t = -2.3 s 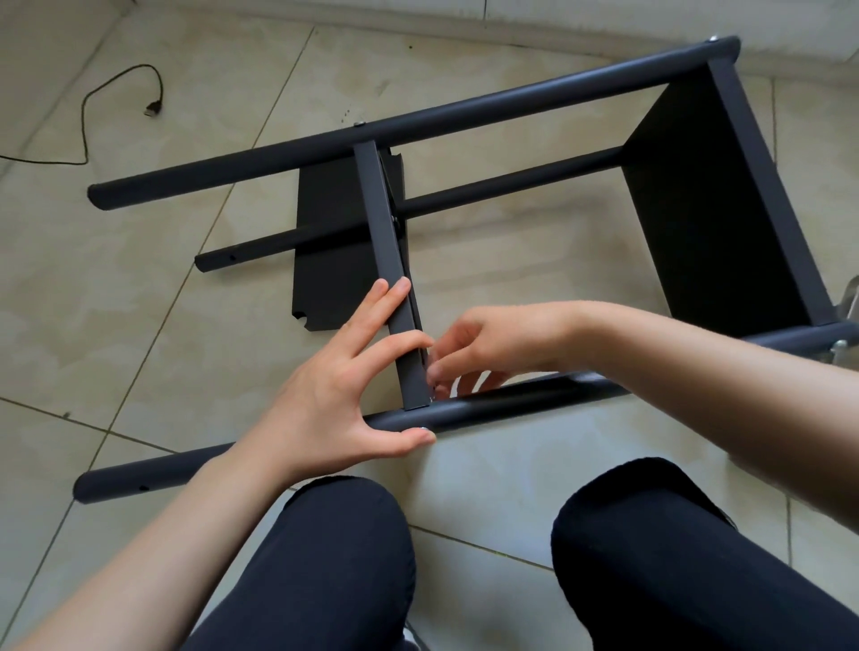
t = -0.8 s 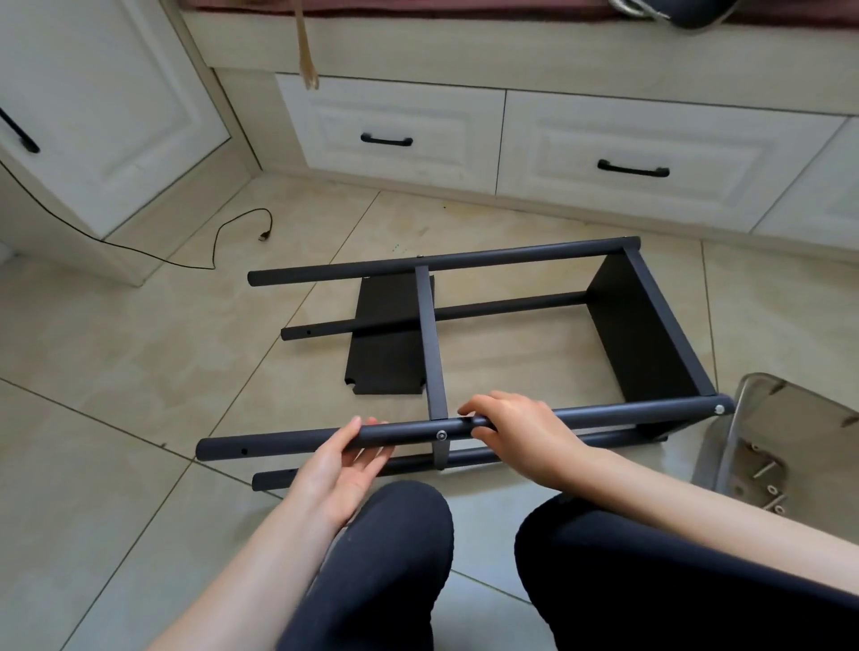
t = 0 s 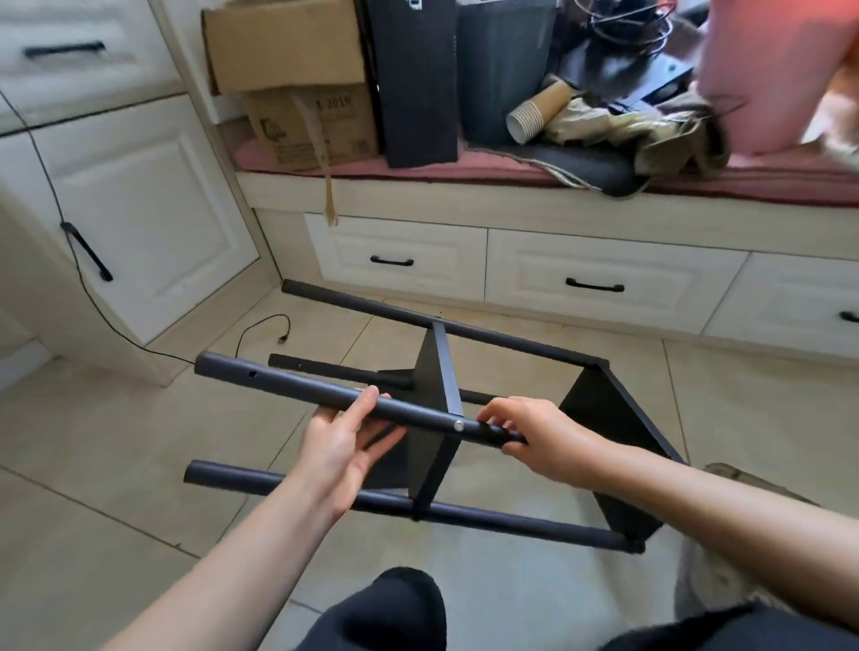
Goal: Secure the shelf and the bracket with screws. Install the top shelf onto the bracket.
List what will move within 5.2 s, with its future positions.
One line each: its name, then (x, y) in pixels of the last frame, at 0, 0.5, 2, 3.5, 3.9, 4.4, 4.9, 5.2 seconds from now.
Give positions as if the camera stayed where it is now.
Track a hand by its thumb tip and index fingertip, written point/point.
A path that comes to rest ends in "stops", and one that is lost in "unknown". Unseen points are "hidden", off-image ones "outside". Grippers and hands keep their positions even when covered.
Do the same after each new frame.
black four-post shelf rack: (436, 419) (465, 351) (562, 392) (592, 375) (594, 376) (607, 392) stops
left hand: (376, 396)/(372, 393) (479, 266)/(468, 265) (601, 357)/(564, 369) (520, 329)/(508, 324) (522, 308)/(515, 290) (434, 356)/(436, 349) (339, 450)/(344, 450) (344, 467)/(346, 463)
right hand: (500, 444)/(477, 422) (536, 409)/(541, 391) (760, 332)/(763, 335) (818, 395)/(829, 389) (843, 400)/(851, 453) (642, 472)/(635, 479) (439, 492)/(439, 506) (423, 484)/(422, 492)

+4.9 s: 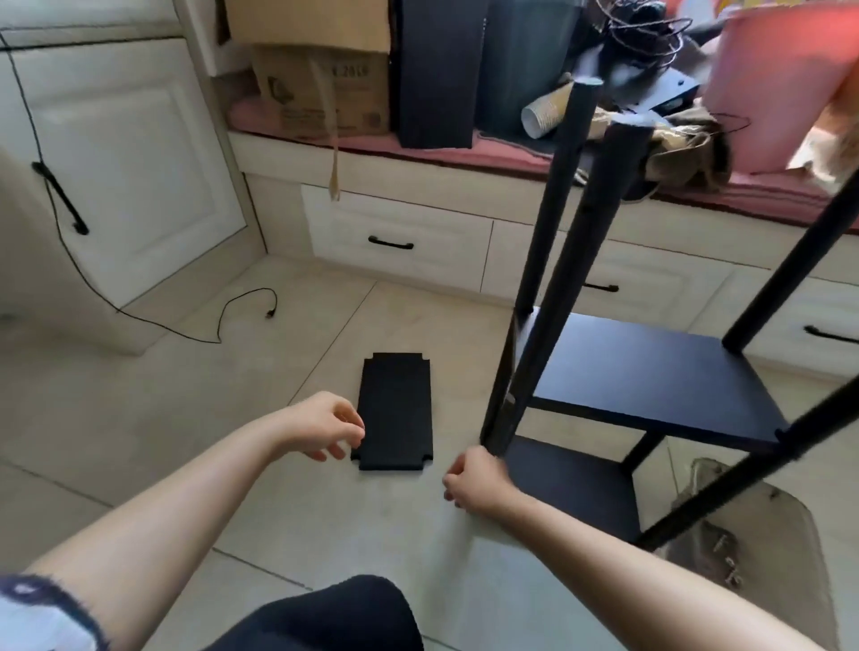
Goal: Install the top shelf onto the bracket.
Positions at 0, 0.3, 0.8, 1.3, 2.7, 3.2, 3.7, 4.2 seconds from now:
black shelf board with notched corners: (395, 409) (395, 409) (390, 408) (388, 412) (460, 342) (703, 163) (809, 82) (775, 123)
left hand: (360, 432)/(364, 432) (350, 451)/(350, 446) (378, 462)/(362, 435) (354, 443)/(340, 437) (267, 213)/(297, 283) (506, 33)/(498, 101) outside (651, 31)/(636, 44)
right hand: (454, 477)/(452, 491) (427, 470)/(426, 478) (409, 468)/(420, 469) (409, 457)/(423, 457) (759, 397)/(747, 374) outside outside outside

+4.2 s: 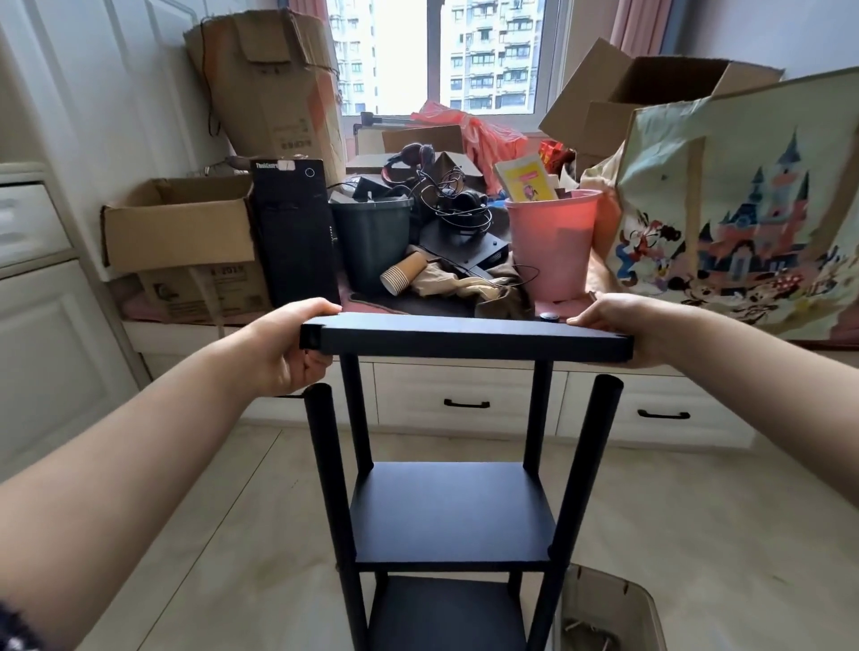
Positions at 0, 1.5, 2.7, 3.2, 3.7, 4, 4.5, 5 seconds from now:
black shelf board with notched corners: (466, 334) (460, 342) (468, 344) (465, 344) (465, 340) (464, 344) (464, 342) (462, 358)
left hand: (345, 315)/(330, 329) (351, 315)/(360, 355) (352, 344)/(348, 362) (353, 337)/(351, 357) (350, 337)/(355, 361) (353, 341)/(352, 365) (350, 335)/(350, 362) (353, 360)/(365, 381)
right hand: (569, 335)/(571, 336) (546, 315)/(559, 320) (565, 318)/(557, 332) (572, 340)/(567, 353) (572, 334)/(562, 344) (571, 343)/(566, 355) (566, 338)/(558, 350) (563, 355)/(557, 369)

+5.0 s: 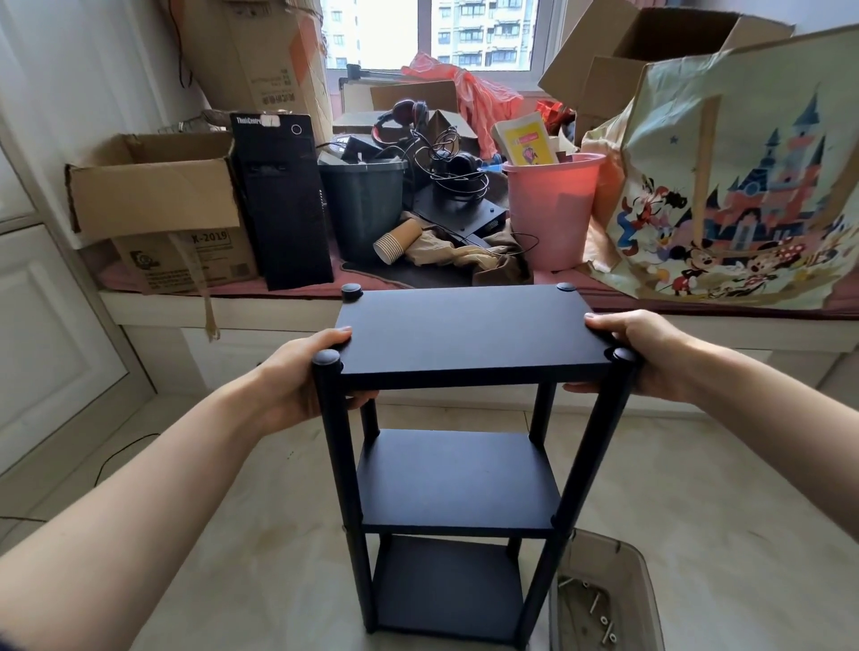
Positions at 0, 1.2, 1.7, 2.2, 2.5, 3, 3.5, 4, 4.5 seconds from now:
left hand: (358, 333)/(371, 354) (358, 323)/(365, 344) (361, 320)/(368, 339) (359, 313)/(368, 329) (358, 314)/(366, 331) (358, 296)/(364, 310) (361, 311)/(364, 331) stops
right hand: (577, 327)/(569, 342) (563, 301)/(558, 307) (561, 301)/(553, 302) (559, 305)/(549, 313) stops

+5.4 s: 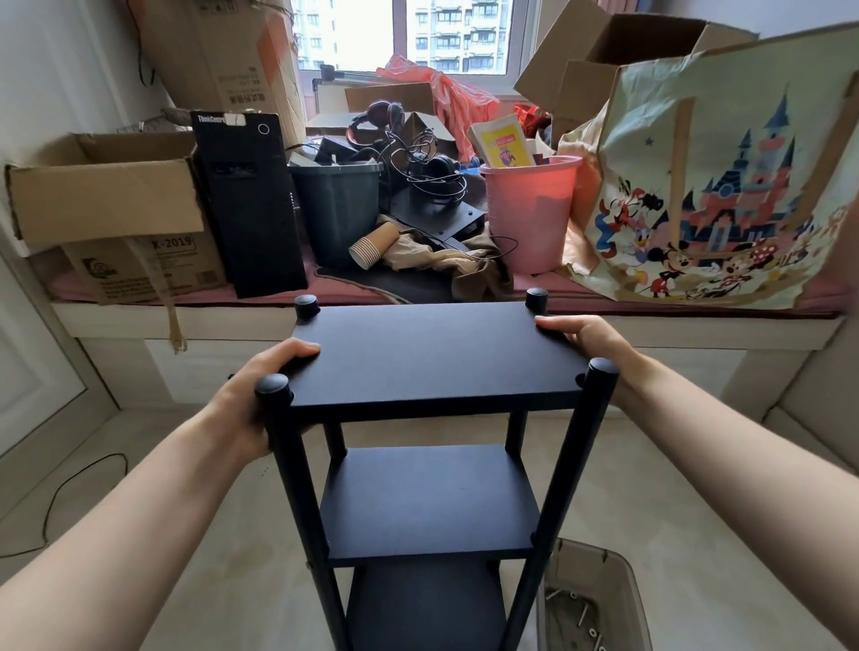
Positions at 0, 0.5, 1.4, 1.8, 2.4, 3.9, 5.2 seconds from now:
black four-post shelf rack: (429, 501) (429, 501) (429, 501) (425, 500) (425, 504) (410, 535) (424, 616)
black shelf board with notched corners: (432, 354) (433, 374) (431, 373) (428, 373) (426, 386) (391, 397) (424, 427)
left hand: (325, 345)/(331, 361) (329, 366)/(333, 379) (320, 324)/(330, 347) (311, 333)/(318, 351) (311, 341)/(317, 366) (325, 427)/(321, 445) (443, 493)/(444, 460)
right hand: (532, 325)/(518, 336) (529, 341)/(517, 356) (535, 358)/(523, 376) (531, 356)/(520, 373) (528, 358)/(518, 373) (501, 459)/(489, 445) (465, 552)/(497, 441)

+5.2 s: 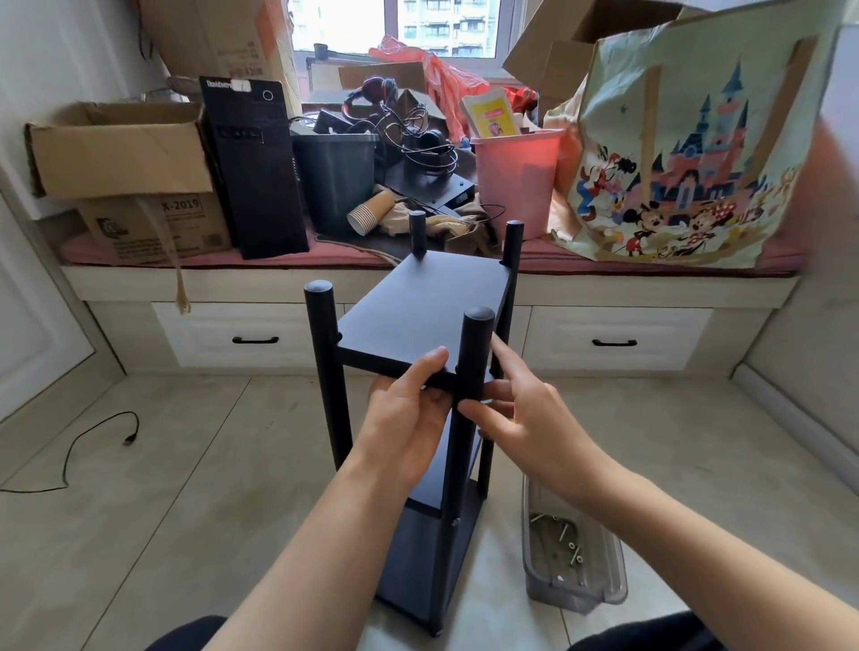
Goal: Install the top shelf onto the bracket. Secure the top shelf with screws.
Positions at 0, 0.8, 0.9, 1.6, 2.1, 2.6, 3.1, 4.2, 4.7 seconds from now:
black four-post shelf rack: (429, 443) (438, 442) (440, 442) (431, 437) (435, 429) (453, 406) (461, 419) (468, 420) (468, 414)
black shelf board with notched corners: (427, 311) (425, 308) (424, 307) (427, 299) (433, 294) (446, 289) (451, 296) (458, 302) (463, 310)
left hand: (444, 351)/(443, 348) (451, 347)/(460, 343) (450, 346)/(459, 343) (463, 346)/(469, 342) (473, 351)/(475, 342) (506, 339)/(488, 321) (512, 351)/(502, 333) (510, 350)/(506, 335) (508, 353)/(508, 340)
right hand: (461, 400)/(486, 323) (470, 411)/(491, 331) (470, 412)/(492, 333) (473, 406)/(492, 332) (475, 396)/(489, 358) (532, 412)/(533, 414) (529, 536)/(540, 551) (504, 574)/(509, 587) (511, 579)/(506, 572)

